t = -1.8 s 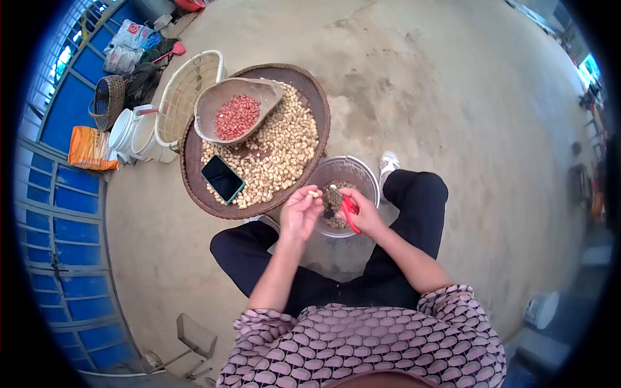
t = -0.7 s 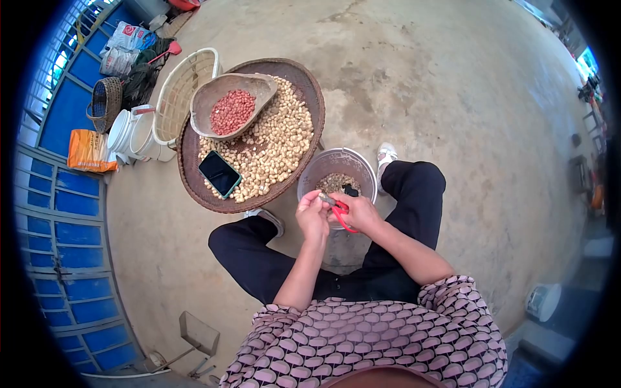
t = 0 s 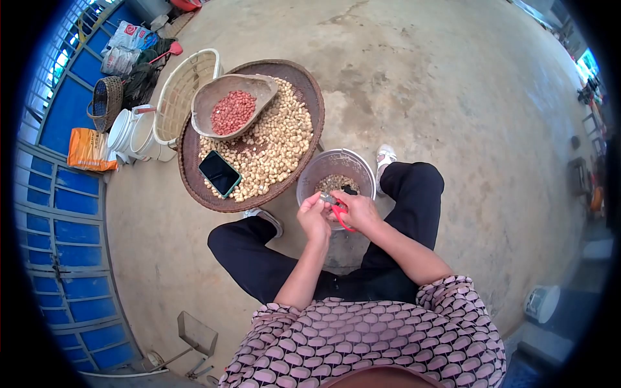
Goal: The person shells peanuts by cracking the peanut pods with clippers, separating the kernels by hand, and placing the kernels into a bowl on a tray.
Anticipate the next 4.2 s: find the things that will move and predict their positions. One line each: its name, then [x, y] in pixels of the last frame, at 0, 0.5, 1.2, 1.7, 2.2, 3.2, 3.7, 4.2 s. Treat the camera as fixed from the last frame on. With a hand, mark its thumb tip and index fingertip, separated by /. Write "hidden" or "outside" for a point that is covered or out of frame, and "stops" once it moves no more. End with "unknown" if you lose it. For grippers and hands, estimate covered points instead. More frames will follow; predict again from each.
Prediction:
red-handled clippers: [338, 210] [346, 202] [350, 197] [352, 193] [353, 192] [340, 201] [342, 197] [345, 194]
peanut pod: [322, 195] [324, 196] [338, 202] [337, 202] [333, 201] hidden hidden hidden
left hand: [320, 200]/[320, 194] [318, 196]/[318, 191] [337, 203]/[340, 202] [333, 202]/[335, 198] [324, 197]/[329, 197] [332, 206]/[334, 205] [332, 201]/[329, 204] [330, 199]/[331, 203]
right hand: [333, 216]/[335, 194] [332, 212]/[333, 201] [340, 205]/[342, 183] [340, 203]/[345, 180] [340, 201]/[341, 181] [340, 206]/[337, 188] [339, 203]/[342, 183] [338, 202]/[343, 180]

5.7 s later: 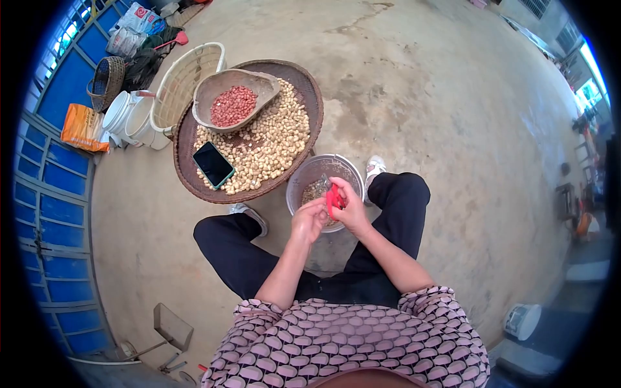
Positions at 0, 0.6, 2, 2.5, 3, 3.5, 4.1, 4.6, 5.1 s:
left hand: [321, 206]/[325, 200] [323, 203]/[323, 203] [318, 208]/[323, 202] [305, 195]/[323, 191] [321, 201]/[329, 198] [324, 203]/[329, 204] [325, 201]/[335, 200] [326, 206]/[330, 202] [305, 206]/[306, 197]

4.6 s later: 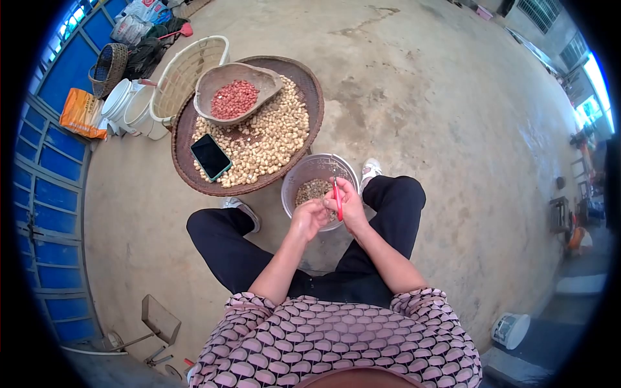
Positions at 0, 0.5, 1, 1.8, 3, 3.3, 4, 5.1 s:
red-handled clippers: [338, 197] [340, 196] [330, 210] [325, 215] [324, 217] [326, 218] [323, 206] [321, 208]
left hand: [321, 204]/[325, 201] [300, 203]/[301, 195] [235, 104]/[246, 101] [258, 146]/[262, 145] [269, 140]/[270, 135] [272, 140]/[274, 137] [290, 192]/[291, 190] [300, 195]/[301, 191]
right hand: [326, 201]/[332, 180] [332, 197]/[338, 181] [320, 218]/[327, 204] [324, 218]/[326, 206] [324, 220]/[324, 207] [324, 221]/[324, 208] [314, 212]/[319, 193] [313, 220]/[318, 193]

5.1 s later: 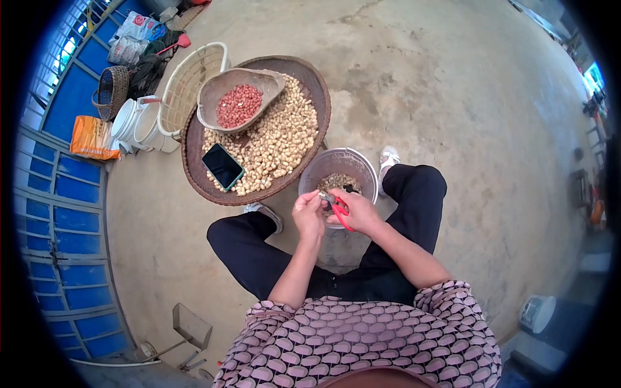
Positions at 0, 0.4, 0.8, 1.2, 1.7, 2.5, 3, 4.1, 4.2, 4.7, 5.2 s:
red-handled clippers: [338, 208] [341, 208] [340, 209] [342, 209] [343, 208] [356, 195] [351, 200] [355, 195] [355, 195] [348, 199] [352, 194]
peanut pod: [321, 195] [324, 195] [324, 194] [325, 195] [326, 194] [339, 199] stops
left hand: [316, 196]/[316, 192] [320, 197]/[319, 193] [320, 197]/[319, 192] [322, 197]/[319, 194] [324, 195]/[321, 192] [335, 201]/[338, 195] [336, 209]/[339, 203] [333, 199]/[337, 193] [330, 198]/[333, 192] [336, 204]/[336, 202] [329, 199]/[334, 197]
right hand: [331, 221]/[334, 193] [333, 219]/[336, 194] [332, 220]/[335, 193] [331, 219]/[335, 194] [333, 216]/[335, 196] [343, 198]/[346, 182] [341, 205]/[339, 190] [341, 199]/[345, 184] [341, 199]/[346, 184] [338, 209]/[338, 187] [338, 200]/[343, 183]

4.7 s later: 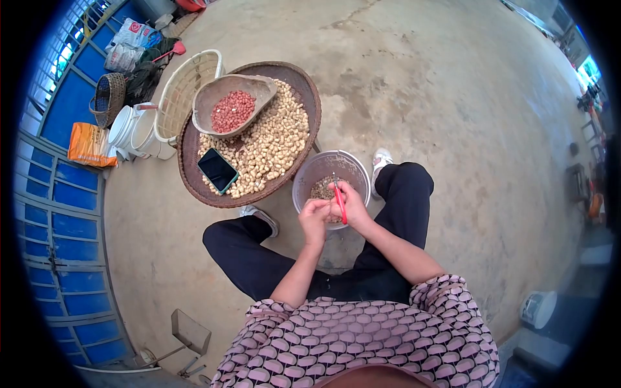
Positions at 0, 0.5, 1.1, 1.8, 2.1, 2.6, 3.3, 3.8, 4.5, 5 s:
red-handled clippers: [340, 199] [343, 194] [346, 194] [335, 200] [341, 194] [341, 212] [337, 215] [338, 215] [336, 217] [335, 202]
left hand: [328, 205]/[328, 203] [321, 200]/[326, 197] [328, 200]/[332, 195] [323, 208]/[324, 204] [314, 209]/[319, 204] [216, 115]/[225, 111] [265, 149]/[265, 141] [258, 155]/[259, 152] [273, 150]/[273, 144] [271, 152]/[272, 148]
right hand: [330, 208]/[330, 188] [330, 200]/[334, 184] [335, 198]/[339, 180] [329, 202]/[329, 185] [341, 197]/[341, 181] [335, 218]/[343, 200] [338, 217]/[336, 204] [339, 217]/[336, 204] [336, 219]/[334, 206] [327, 210]/[330, 189]

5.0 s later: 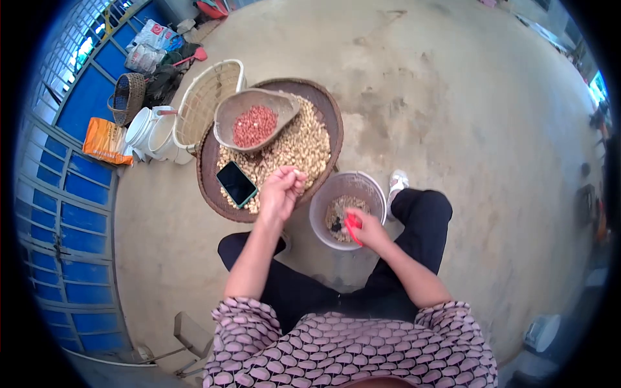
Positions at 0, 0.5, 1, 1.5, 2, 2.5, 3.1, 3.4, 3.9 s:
red-handled clippers: [352, 224] [348, 227] [348, 229] [352, 230] [357, 219] [360, 222] [361, 218] stops
peanut pod: [297, 173] [332, 213] [333, 213] [336, 214] [340, 221] [346, 223] [353, 222] stops
left hand: [293, 172]/[295, 169] [328, 214]/[329, 210] [327, 212]/[329, 209] [330, 212]/[334, 210] [334, 216]/[335, 217] [345, 223]/[343, 223] [352, 225]/[352, 225] [345, 222]/[346, 220] [349, 223]/[348, 220]
right hand: [343, 232]/[348, 211] [343, 238]/[348, 210] [341, 239]/[345, 214] [342, 234]/[340, 220] [347, 225]/[353, 204] [349, 227]/[352, 207] [353, 227]/[357, 207] [352, 223]/[356, 204] [354, 221]/[357, 202]

